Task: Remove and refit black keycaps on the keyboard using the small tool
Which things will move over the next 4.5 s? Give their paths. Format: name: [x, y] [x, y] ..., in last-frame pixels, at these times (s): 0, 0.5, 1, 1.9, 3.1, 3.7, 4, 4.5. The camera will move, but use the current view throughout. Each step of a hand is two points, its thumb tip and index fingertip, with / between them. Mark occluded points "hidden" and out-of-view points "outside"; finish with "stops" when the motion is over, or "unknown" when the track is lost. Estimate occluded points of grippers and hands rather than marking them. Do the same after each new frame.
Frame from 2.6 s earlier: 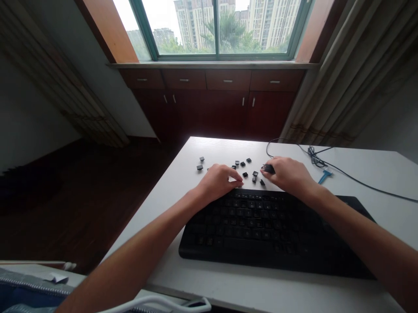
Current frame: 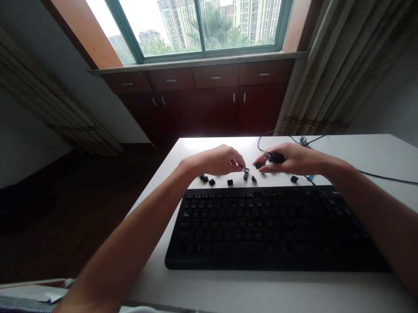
small black multi-bit screwdriver: [275, 157] [274, 159] [308, 152] outside outside outside outside outside
black keycap: [259, 165] [260, 168] [282, 156] [366, 226] [367, 224] [369, 226] hidden hidden
right hand: [261, 173]/[255, 166] [262, 175]/[257, 167] [291, 167]/[281, 159] [417, 250]/[378, 232] [402, 241]/[381, 231] [403, 243]/[381, 236] outside outside

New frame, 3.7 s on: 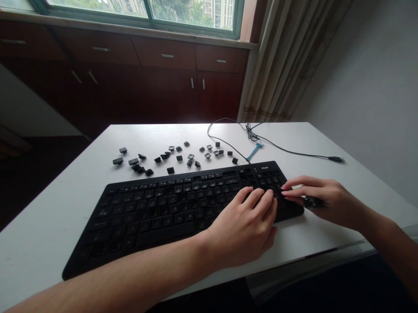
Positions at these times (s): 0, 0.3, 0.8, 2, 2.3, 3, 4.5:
small black multi-bit screwdriver: [313, 202] [362, 177] [338, 171] [258, 149] [238, 143] [182, 142] [209, 145]
left hand: [277, 229]/[278, 201] [277, 228]/[279, 203] [283, 240]/[266, 234] [179, 149]/[167, 153] [151, 151]/[152, 148] [158, 164]/[157, 159] [161, 160]/[166, 154]
right hand: [298, 200]/[285, 197] [322, 171]/[333, 191] [306, 158]/[326, 191] [242, 152]/[244, 152] [227, 148]/[229, 148] [175, 149]/[180, 149] [195, 155]/[197, 149]

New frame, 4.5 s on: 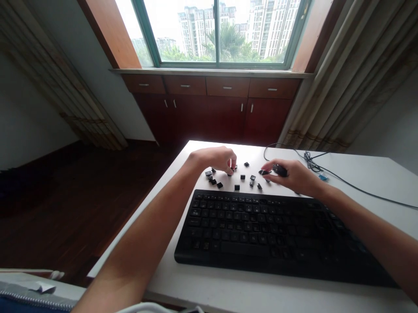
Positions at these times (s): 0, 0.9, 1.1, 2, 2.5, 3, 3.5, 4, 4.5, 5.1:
small black multi-bit screwdriver: [279, 170] [269, 160] [268, 158] [266, 160] [262, 163] [265, 160] [263, 164] stops
left hand: [232, 174]/[233, 169] [232, 179]/[237, 176] stops
right hand: [265, 177]/[264, 170] [254, 166]/[255, 164] [254, 163]/[255, 165] [257, 168]/[257, 166] [254, 174]/[255, 170] [254, 170]/[253, 166] [254, 172]/[254, 169] [253, 169]/[249, 165] [252, 169]/[250, 165] [251, 172]/[253, 170]

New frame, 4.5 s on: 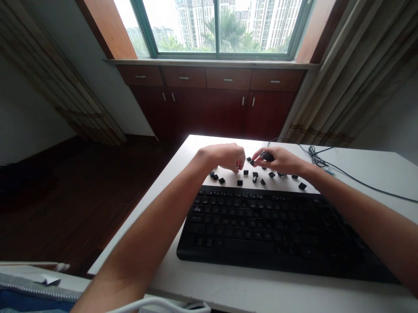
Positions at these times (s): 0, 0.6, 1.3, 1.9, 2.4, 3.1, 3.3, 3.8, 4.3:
small black multi-bit screwdriver: [267, 156] [266, 157] [273, 152] [296, 148] [304, 158] [299, 163] [294, 168] [288, 173] [294, 160]
black keycap: [238, 165] [239, 166] hidden hidden [273, 161] [269, 164] [267, 166] [266, 170] [271, 169]
black keycap: hidden hidden hidden hidden [280, 166] [280, 170] [278, 173] [276, 179] hidden
left hand: [237, 173]/[241, 170] [237, 174]/[242, 170] [238, 168]/[242, 168] [275, 159]/[274, 154] [270, 171]/[276, 160] [267, 176]/[270, 165] [267, 178]/[265, 166] [267, 181]/[264, 168] [271, 177]/[270, 167]
right hand: [256, 164]/[253, 160] [255, 167]/[256, 165] [260, 160]/[261, 160] [277, 164]/[269, 151] [284, 172]/[280, 164] [282, 176]/[276, 168] [280, 180]/[277, 174] [278, 185]/[274, 179] [277, 170]/[274, 167]

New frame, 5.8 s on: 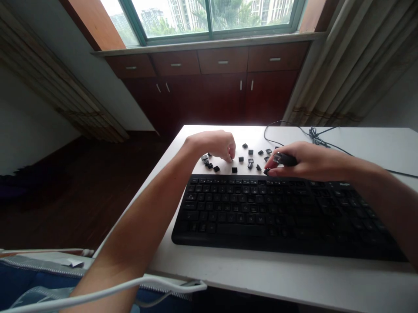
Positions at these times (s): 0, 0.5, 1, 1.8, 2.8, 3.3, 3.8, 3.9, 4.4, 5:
small black multi-bit screwdriver: [285, 159] [280, 167] [267, 185] [265, 187] [265, 195] [268, 192] [344, 153] [330, 163] [300, 185] [274, 154]
black keycap: [266, 172] [259, 181] [254, 201] [252, 201] [255, 208] [252, 207] [254, 208] [254, 208] hidden hidden
left hand: [230, 164]/[233, 160] [238, 157]/[236, 151] [242, 184]/[245, 184] [251, 209]/[252, 203] [253, 213]/[256, 206] [244, 193]/[248, 193] [253, 209]/[255, 201] [247, 196]/[251, 193] [234, 176]/[236, 176] [217, 165]/[222, 162]
right hand: [270, 176]/[267, 171] [265, 184]/[258, 180] [258, 202]/[257, 202] [256, 204]/[262, 202] [261, 215]/[265, 208] [258, 211]/[263, 206] [289, 146]/[323, 179] [279, 157]/[313, 190] [247, 178]/[277, 218] [254, 160]/[257, 158]

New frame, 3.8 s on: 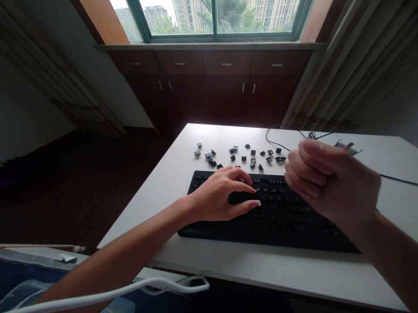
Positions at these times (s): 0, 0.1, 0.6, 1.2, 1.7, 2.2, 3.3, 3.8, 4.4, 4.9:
small black multi-bit screwdriver: [345, 150] [333, 159] [306, 177] [277, 153] [255, 151] [236, 152] [269, 170] [269, 173] [272, 173] [280, 192]
black keycap: [233, 157] [233, 157] [233, 157] [233, 157] [233, 157] hidden [244, 174] [243, 177] [248, 171] [256, 180]
left hand: [257, 204]/[258, 197] [251, 192]/[254, 190] [238, 173]/[240, 174] [222, 162]/[226, 160] [219, 159]/[223, 158] [220, 160]/[224, 157] [240, 182]/[250, 170] [243, 183]/[245, 176] [245, 185]/[245, 170] [215, 207]/[221, 189]
right hand: [296, 144]/[325, 175] [287, 153]/[315, 184] [257, 171]/[283, 209] [258, 158]/[260, 157] [246, 154]/[245, 153] [231, 160]/[233, 157] [245, 178]/[247, 171] [246, 179]/[245, 174] [249, 175]/[246, 167] [272, 192]/[258, 179]

